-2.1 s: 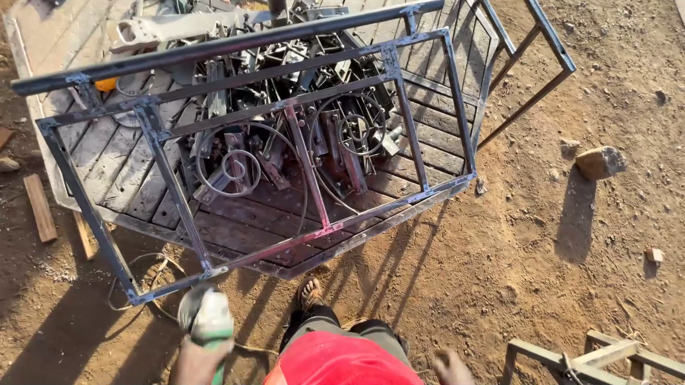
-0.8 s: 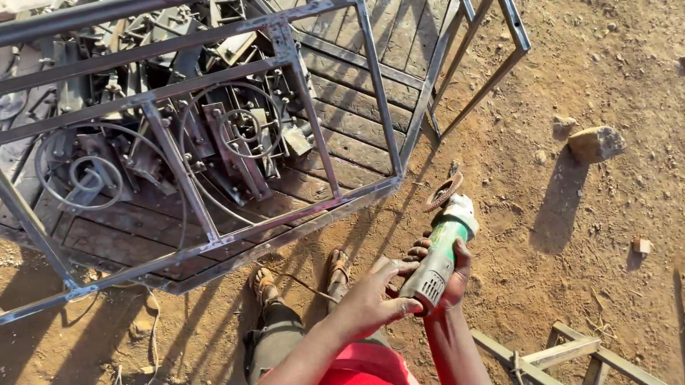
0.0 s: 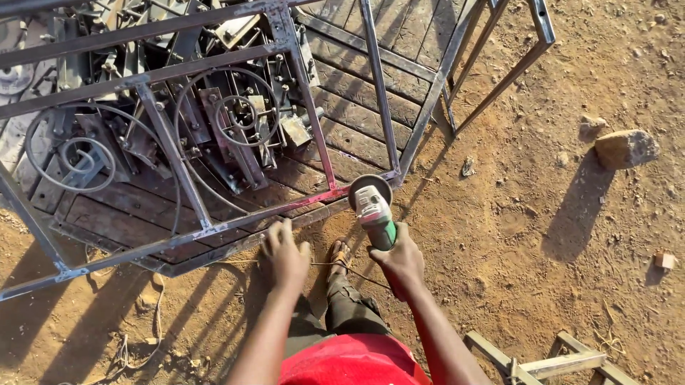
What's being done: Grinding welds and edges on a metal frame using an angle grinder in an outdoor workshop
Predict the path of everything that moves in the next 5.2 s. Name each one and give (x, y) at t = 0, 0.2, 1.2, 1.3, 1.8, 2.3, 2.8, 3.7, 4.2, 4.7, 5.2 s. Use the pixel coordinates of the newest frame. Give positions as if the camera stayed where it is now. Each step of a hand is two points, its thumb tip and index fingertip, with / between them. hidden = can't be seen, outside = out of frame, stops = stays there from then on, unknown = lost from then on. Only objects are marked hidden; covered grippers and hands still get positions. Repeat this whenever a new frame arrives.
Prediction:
green angle grinder: (379, 225) (404, 218) (440, 222) (435, 225) (394, 225) (448, 232) (402, 219) (345, 161) (336, 154) (384, 136) (338, 146)
metal railing frame with scrolls: (164, 130) (165, 129) (148, 104) (148, 106) (163, 118) (96, 71) (129, 52) (127, 55) (121, 60) stops
left hand: (302, 246)/(291, 222) (276, 232)/(263, 210) (271, 150)/(281, 160) (266, 147)/(276, 154) (200, 164)/(184, 187) (106, 111)/(87, 148) (108, 99)/(120, 114) (148, 149)/(108, 119) (161, 148)/(112, 117) (160, 151)/(115, 119) (161, 151)/(116, 121)
right hand: (372, 250)/(392, 230) (388, 242)/(411, 228) (407, 240)/(435, 228) (402, 243)/(430, 233) (367, 243)/(392, 233) (414, 238)/(437, 226) (371, 229)/(402, 218) (327, 190)/(356, 171) (332, 185)/(352, 163) (369, 160)/(393, 146) (333, 173)/(354, 152)

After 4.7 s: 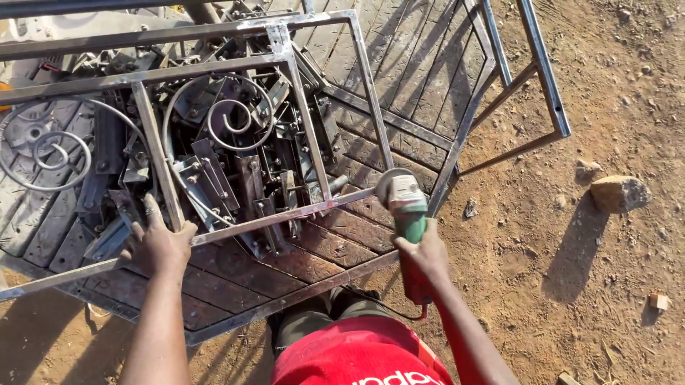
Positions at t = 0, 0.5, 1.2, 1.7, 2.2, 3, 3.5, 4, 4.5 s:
green angle grinder: (409, 217) (366, 228) (350, 227) (295, 249) (279, 258) (264, 264) (206, 279) (211, 271) (195, 278)
metal railing frame with scrolls: (151, 134) (153, 135) (153, 134) (150, 138) (152, 141) (163, 140) (150, 143) (153, 141) (151, 146)
left hand: (189, 227)/(148, 198) (190, 227)/(148, 200) (188, 225)/(147, 198) (178, 220)/(149, 199) (136, 270)/(126, 258) (139, 266)/(138, 259) (135, 269)/(136, 255) (143, 273)/(132, 269) (145, 269)/(139, 260)
right hand: (395, 241)/(416, 225) (362, 257)/(380, 232) (345, 254)/(364, 230) (290, 281)/(314, 250) (260, 286)/(291, 270) (242, 293)/(275, 275) (193, 313)/(225, 283) (195, 304)/(229, 278) (181, 315)/(214, 284)

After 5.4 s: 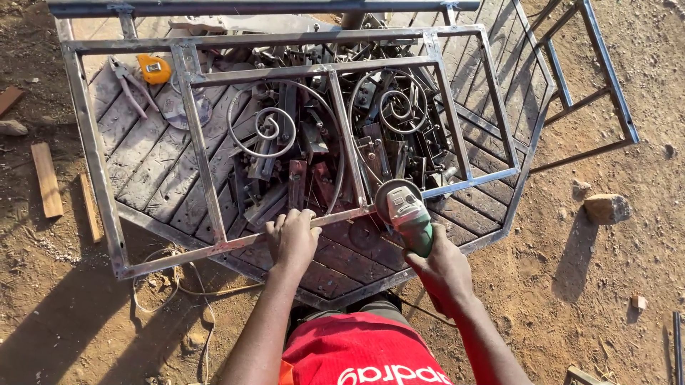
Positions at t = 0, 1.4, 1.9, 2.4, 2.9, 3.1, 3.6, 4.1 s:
green angle grinder: (413, 225) (473, 223) (400, 267) (437, 245) (386, 265) (434, 252) (304, 307) (369, 282)
metal railing frame with scrolls: (342, 118) (359, 125) (372, 128) (362, 139) (359, 143) (352, 149) (343, 164) (330, 171)
left hand: (316, 232)/(312, 217) (147, 274)/(163, 292) (178, 278)/(179, 296) (182, 287)/(178, 299) (181, 283)/(180, 295) (187, 284)/(183, 297) (112, 305)/(178, 284) (103, 294)/(174, 297)
right hand: (406, 255)/(425, 231) (466, 244)/(478, 230) (405, 300)/(414, 266) (421, 269)/(443, 252) (382, 298)/(400, 272) (417, 275)/(441, 257) (312, 348)/(328, 306) (358, 318)/(381, 287)

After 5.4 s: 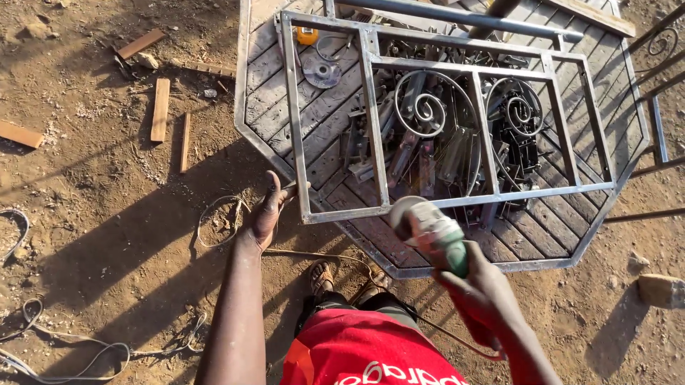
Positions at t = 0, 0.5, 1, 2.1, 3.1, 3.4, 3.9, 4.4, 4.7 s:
green angle grinder: (443, 244) (415, 238) (431, 245) (435, 240) (430, 226) (391, 235) (354, 235) (482, 228) (507, 225)
left hand: (268, 175)/(311, 184) (267, 176)/(312, 184) (287, 180)/(314, 187) (294, 181)/(309, 192) (296, 180)/(311, 192) (281, 175)/(312, 187) (262, 172)/(310, 179) (303, 194)/(308, 198) (301, 189)/(301, 193)
right hand: (436, 276)/(451, 260) (407, 275)/(429, 253) (422, 273)/(438, 257) (430, 269)/(444, 251) (423, 258)/(446, 244) (393, 269)/(412, 243) (360, 267)/(375, 235) (467, 250)/(490, 237) (488, 246)/(510, 235)

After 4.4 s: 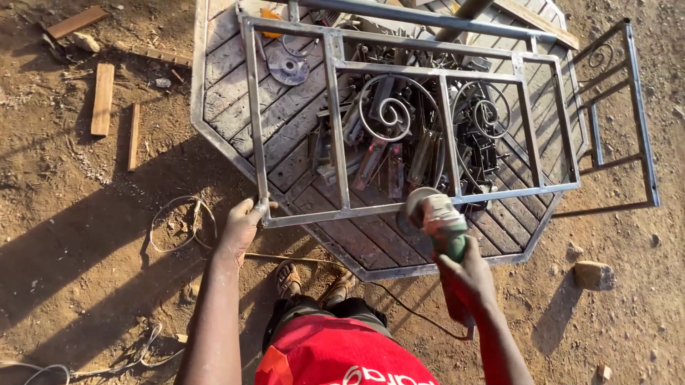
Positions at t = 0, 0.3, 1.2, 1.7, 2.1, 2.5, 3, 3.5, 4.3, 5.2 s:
green angle grinder: (446, 232) (469, 228) (478, 223) (422, 212) (341, 144) (306, 89) (294, 15) (309, 35) (289, 24) (348, 4)
metal railing frame with scrolls: (446, 118) (453, 120) (464, 118) (465, 119) (450, 116) (441, 102) (429, 100) (437, 109) (424, 106) (453, 100)
left hand: (266, 200)/(271, 204) (264, 195)/(264, 198) (286, 206)/(263, 223) (299, 233)/(300, 233) (349, 212)/(344, 207) (340, 200)/(337, 203) (338, 199)/(335, 202) (356, 212)/(358, 211) (308, 190)/(313, 200) (358, 198)/(358, 200)
right hand: (433, 254)/(454, 240) (452, 249)/(471, 237) (478, 250)/(487, 232) (433, 243)/(431, 211) (356, 182)/(360, 147) (321, 121)/(320, 83) (299, 45)/(310, 17) (305, 28)/(297, 46) (299, 59)/(299, 19) (352, 41)/(359, 11)

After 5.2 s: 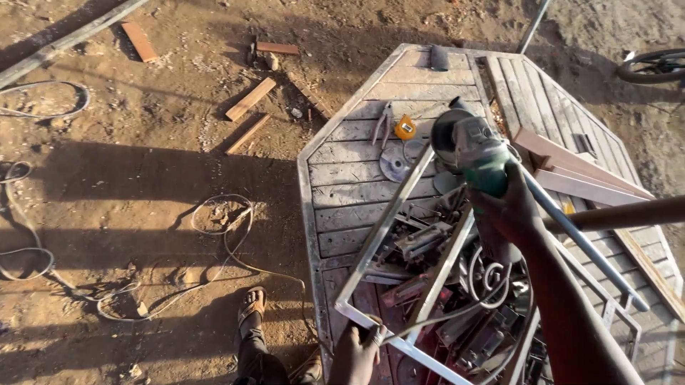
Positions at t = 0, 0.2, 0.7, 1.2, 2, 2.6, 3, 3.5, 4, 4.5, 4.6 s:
green angle grinder: (483, 166) (488, 154) (402, 258) (394, 274) (467, 324) (474, 309) (535, 196) (550, 253) (616, 330) (535, 260) (542, 265)
metal railing frame with scrolls: (533, 305) (542, 312) (543, 316) (543, 323) (554, 320) (561, 318) (559, 325) (549, 325) (557, 324) (537, 320) (538, 319)
left hand: (381, 324)/(379, 325) (381, 316)/(382, 320) (378, 315)/(378, 313) (383, 323)/(378, 315) (351, 317)/(363, 327) (360, 307)/(355, 335) (379, 308)/(374, 312) (366, 302)/(361, 302) (370, 316)/(367, 309) (345, 318)/(344, 317) (345, 317)/(344, 319)
right hand: (468, 194)/(488, 175) (472, 183)/(497, 162) (412, 289)/(418, 248) (406, 304)/(410, 258) (476, 362)/(483, 321) (480, 346)/(490, 311) (520, 220)/(541, 207) (537, 274)/(552, 268) (598, 333)/(613, 335) (523, 282)/(544, 275) (530, 290)/(549, 282)

